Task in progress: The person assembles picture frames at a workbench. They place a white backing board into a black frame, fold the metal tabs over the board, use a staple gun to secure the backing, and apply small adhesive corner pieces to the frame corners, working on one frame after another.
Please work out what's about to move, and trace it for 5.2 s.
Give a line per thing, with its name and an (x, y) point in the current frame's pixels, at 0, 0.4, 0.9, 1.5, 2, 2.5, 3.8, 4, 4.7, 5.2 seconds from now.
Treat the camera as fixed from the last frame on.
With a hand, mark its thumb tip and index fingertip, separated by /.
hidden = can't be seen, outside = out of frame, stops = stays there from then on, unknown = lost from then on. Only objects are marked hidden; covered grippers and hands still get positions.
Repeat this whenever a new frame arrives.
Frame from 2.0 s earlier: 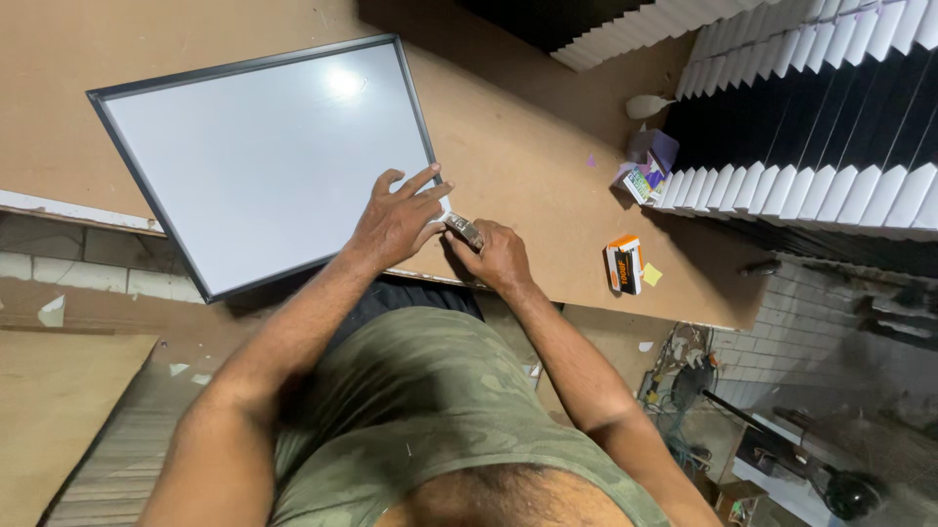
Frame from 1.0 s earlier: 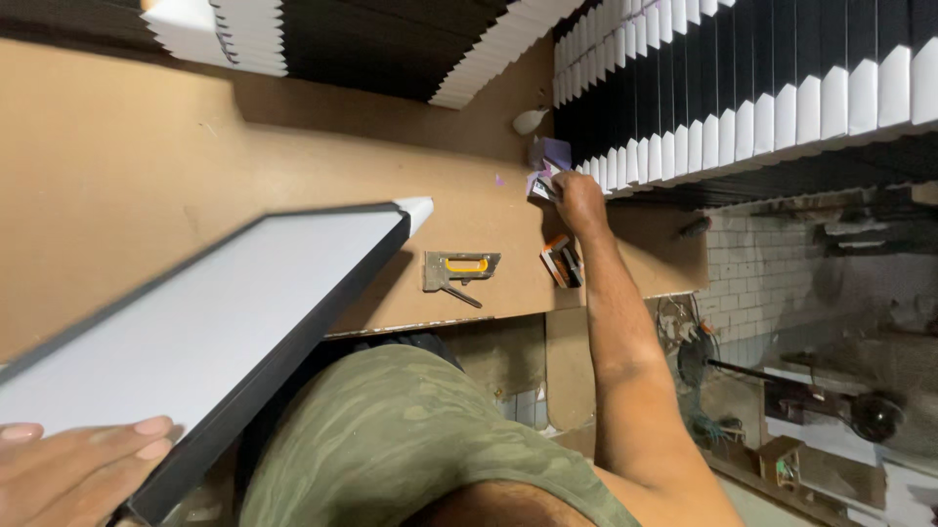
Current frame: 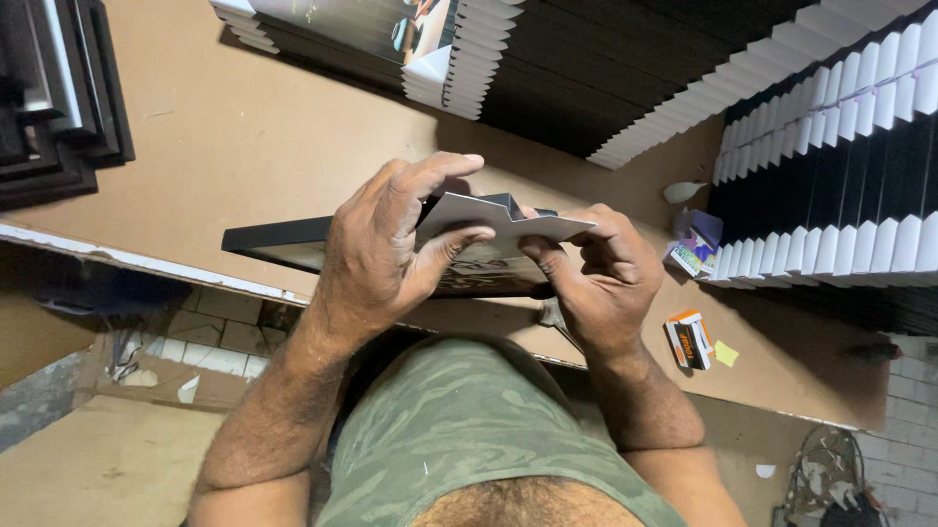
black picture frame with calligraphy print: (410, 256) (418, 258) (514, 304) (440, 243) (430, 248) (433, 246) (585, 308) (582, 308) (602, 305) (514, 265)
metal staple gun with yellow grip: (553, 315) (553, 315) (553, 315) (582, 318) (560, 307) (593, 312) (653, 321) (653, 321) (653, 321) (659, 311)
white cardboard corner protector: hidden hidden hidden (465, 138) (471, 151) (464, 139) hidden hidden hidden (439, 225)
white cardboard corner protector: (503, 222) (503, 249) (567, 302) (544, 290) (541, 293) (539, 294) hidden hidden hidden (603, 175)
white cardboard corner protector: hidden hidden hidden hidden hidden hidden (699, 282) (686, 276) (705, 309) (628, 274)
left hand: (489, 239)/(465, 162) (485, 278)/(486, 240) (560, 313)/(583, 268) (552, 304)/(547, 296) (549, 305)/(542, 293) (522, 330)/(511, 296) (689, 318)/(694, 255) (664, 298)/(675, 260) (720, 336)/(748, 281) (627, 293)/(624, 276)
right hand: (534, 245)/(554, 223) (539, 282)/(551, 253) (556, 257)/(546, 276) (596, 342)/(606, 325) (560, 320)/(579, 317) (577, 329)/(601, 309) (729, 281)/(745, 250) (717, 284)/(730, 261) (672, 273)/(657, 296) (625, 335)/(641, 295)

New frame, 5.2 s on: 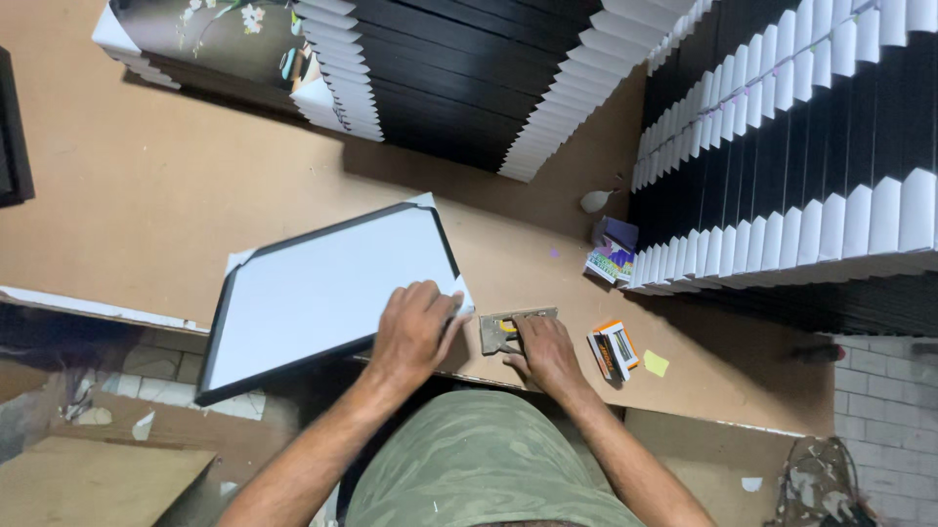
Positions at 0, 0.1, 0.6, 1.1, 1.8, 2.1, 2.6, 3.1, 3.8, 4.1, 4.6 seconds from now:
black picture frame with calligraphy print: (334, 296) (340, 295) (329, 297) (331, 294) (329, 305) (335, 362) (281, 367) (274, 355) (302, 341) (273, 292) (283, 282)
metal staple gun with yellow grip: (513, 332) (513, 331) (476, 323) (469, 331) (515, 341) (515, 341) (515, 341) (515, 341) (515, 341) (521, 331) (484, 331)
white cardboard corner protector: (236, 261) (225, 262) (220, 272) (219, 271) (205, 286) (183, 311) (95, 409) (87, 406) (77, 394) (171, 417) (279, 399)
white cardboard corner protector: (424, 201) (406, 196) (398, 201) (399, 201) (403, 204) hidden hidden hidden hidden (190, 241) (173, 241)
white cardboard corner protector: (462, 297) (462, 305) (453, 310) (452, 310) (496, 262) (480, 304) hidden hidden hidden (323, 185) (297, 174)
white cardboard corner protector: hidden hidden hidden hidden hidden hidden (442, 308) (351, 308) (318, 311) (381, 318) (401, 318)
left hand: (463, 317)/(456, 300) (468, 323)/(460, 310) (460, 327)/(454, 311) (455, 331)/(449, 306) (250, 428)/(256, 409) (261, 405)/(251, 373) (399, 389)/(345, 304) (343, 345)/(315, 338) (310, 321)/(303, 277) (382, 350)/(370, 329) (410, 330)/(402, 322)
right hand: (503, 358)/(514, 317) (506, 361)/(517, 329) (480, 339)/(501, 335) (467, 344)/(497, 338) (599, 281)/(608, 270) (627, 272)/(616, 267) (475, 316)/(482, 295) (430, 318)/(426, 297) (425, 295)/(433, 296) (495, 367)/(510, 329) (479, 344)/(502, 335)

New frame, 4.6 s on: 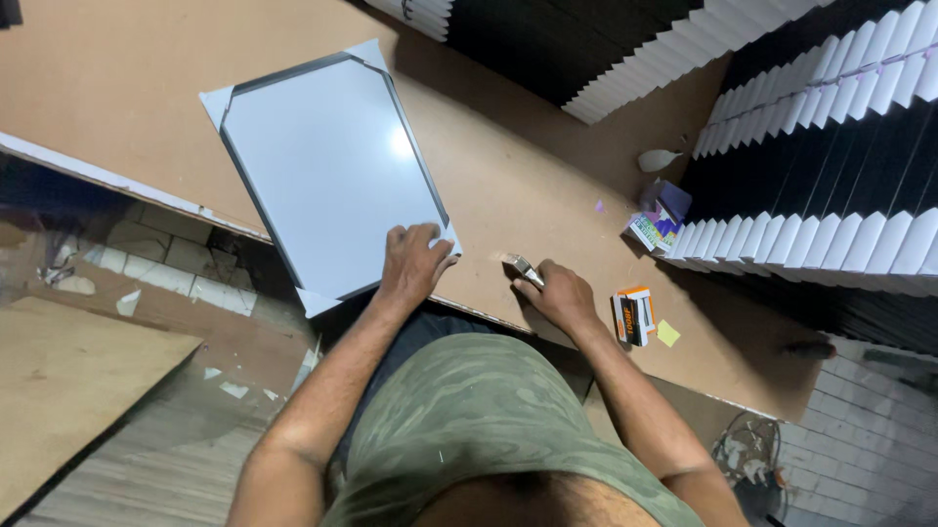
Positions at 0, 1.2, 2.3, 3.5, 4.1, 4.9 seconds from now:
black picture frame with calligraphy print: (331, 179) (338, 171) outside outside outside outside
black picture frame with pottery print: outside outside outside outside outside (192, 80)
white cardboard corner protector: (314, 303) (304, 291) outside outside outside outside
white cardboard corner protector: (215, 104) (223, 91) outside outside outside outside
white cardboard corner protector: (366, 53) (372, 48) outside outside outside outside
white cardboard corner protector: (450, 242) (441, 245) outside outside outside hidden
left hand: (457, 256)/(451, 246) (365, 276)/(370, 272) outside outside outside outside
right hand: (517, 283)/(541, 278) (518, 267)/(545, 253) (244, 112)/(332, 27) (229, 102)/(325, 15) (208, 65)/(295, 8) (287, 62)/(306, 59)

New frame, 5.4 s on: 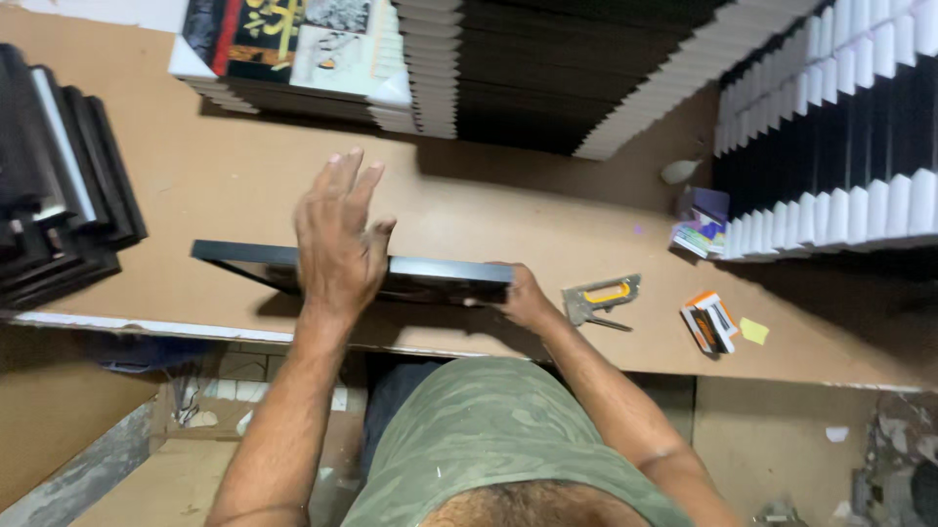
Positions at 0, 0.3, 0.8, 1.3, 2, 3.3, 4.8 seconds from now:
black picture frame with pottery print: (359, 275) (432, 269) (455, 292) (446, 309) (468, 302) (394, 273) (383, 273)
metal staple gun with yellow grip: (601, 299) (601, 299) (601, 299) (601, 299) (601, 299) (601, 306) (589, 322)
white cardboard corner protector: hidden hidden hidden (585, 264) (504, 277) (507, 299) (506, 299)
left hand: (394, 201)/(377, 173) (394, 220)/(393, 224) (405, 246)/(401, 248) (506, 299)/(515, 275) (479, 293)/(500, 275) (512, 310)/(504, 309) (372, 372)/(352, 354)
right hand: (461, 302)/(462, 283) (575, 271)/(596, 223) (713, 237)/(713, 224) (598, 290)/(602, 278) (512, 299)/(521, 290) (584, 342)/(595, 301) (602, 299)/(627, 300)

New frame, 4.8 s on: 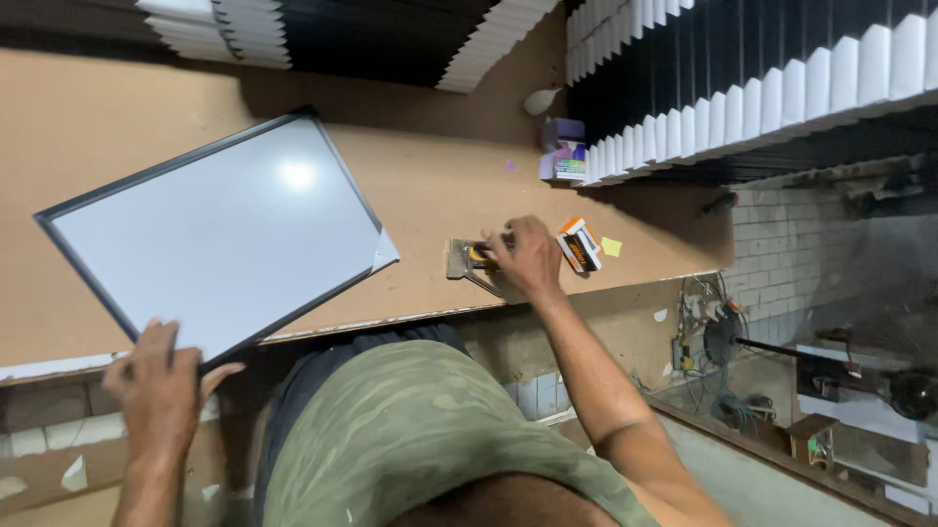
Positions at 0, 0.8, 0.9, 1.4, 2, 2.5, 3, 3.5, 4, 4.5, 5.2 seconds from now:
black picture frame with pottery print: (217, 242) (255, 350) (259, 334) (165, 345) (193, 362) (273, 367) (289, 270) (265, 263) (267, 267) (271, 249) (276, 259)
metal staple gun with yellow grip: (478, 259) (468, 266) (468, 266) (468, 266) (468, 266) (468, 266) (485, 257) (463, 266) (443, 273) (511, 253) (511, 253)
white cardboard corner protector: (385, 250) (434, 253) (432, 263) hidden hidden hidden (270, 123) (251, 129) (252, 130) (257, 118) (263, 120)
white cardboard corner protector: hidden hidden (569, 145) (357, 242) (318, 300) (378, 350) (422, 278) (420, 267) stops
left hand: (234, 366)/(200, 351) (189, 405)/(171, 354) (188, 365)/(153, 322) (342, 313)/(267, 223) (308, 349)/(284, 324) (366, 374)/(362, 327) (431, 294)/(419, 283) (431, 279)/(419, 270) (432, 278)/(421, 268) (354, 370)/(335, 348) (347, 368)/(334, 346)
right hand: (486, 233)/(509, 231) (585, 161)/(576, 154) (589, 142)/(586, 138) (423, 233)/(443, 199) (398, 304)/(392, 263) (355, 301)/(358, 318) (470, 291)/(480, 251) (458, 278)/(474, 270) (434, 289)/(453, 277) (544, 198)/(574, 124) (559, 196)/(548, 146)

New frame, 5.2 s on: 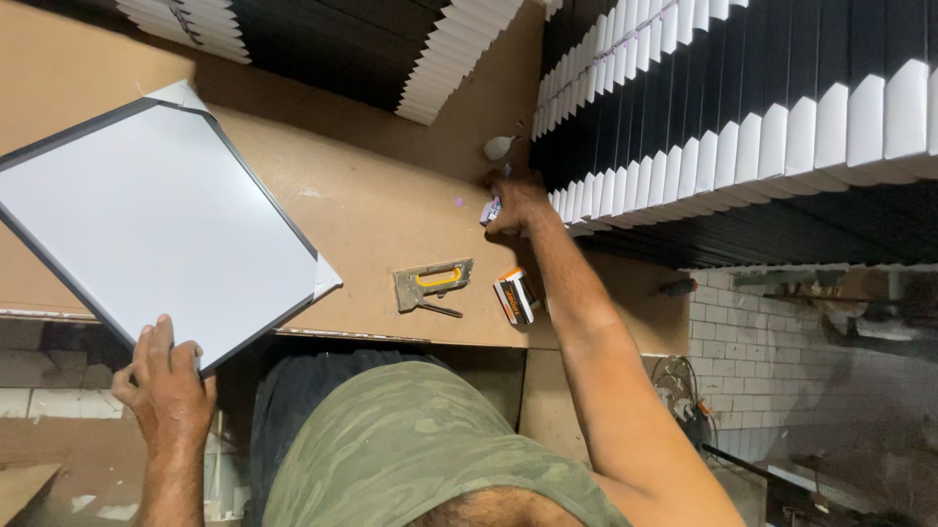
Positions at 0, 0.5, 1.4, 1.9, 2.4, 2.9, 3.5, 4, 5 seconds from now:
black picture frame with pottery print: (158, 234) (165, 229) (225, 301) (127, 330) (134, 325) (215, 326) (195, 267) (187, 267) (185, 264)
metal staple gun with yellow grip: (432, 284) (432, 284) (432, 284) (432, 284) (432, 284) (432, 284) (417, 292) (385, 289) (437, 290)
small purple carton: (498, 202) (469, 210) stops
white cardboard corner protector: (179, 95) (186, 95) hidden hidden hidden hidden (10, 234) (8, 241) outside
white cardboard corner protector: (325, 277) (328, 277) (418, 276) hidden hidden hidden (277, 147) (268, 146) (281, 131)
white cardboard corner protector: hidden hidden (481, 212) (366, 248) (302, 247) (368, 306) (357, 269) (348, 274) (378, 246)
left hand: (211, 369)/(198, 340) (200, 365)/(197, 345) (150, 299)/(132, 248) (333, 308)/(271, 218) (305, 287)/(259, 261) (352, 334)/(340, 275) (369, 289)/(356, 278) (363, 288)/(352, 275) (92, 427)/(92, 407)
right hand: (486, 237)/(486, 187) (458, 252)/(462, 167) (491, 220)/(491, 211) (426, 254)/(436, 220) (379, 267)/(377, 244) (342, 268)/(349, 294) (422, 318)/(428, 285) (376, 301)/(400, 299) (469, 244)/(473, 223)

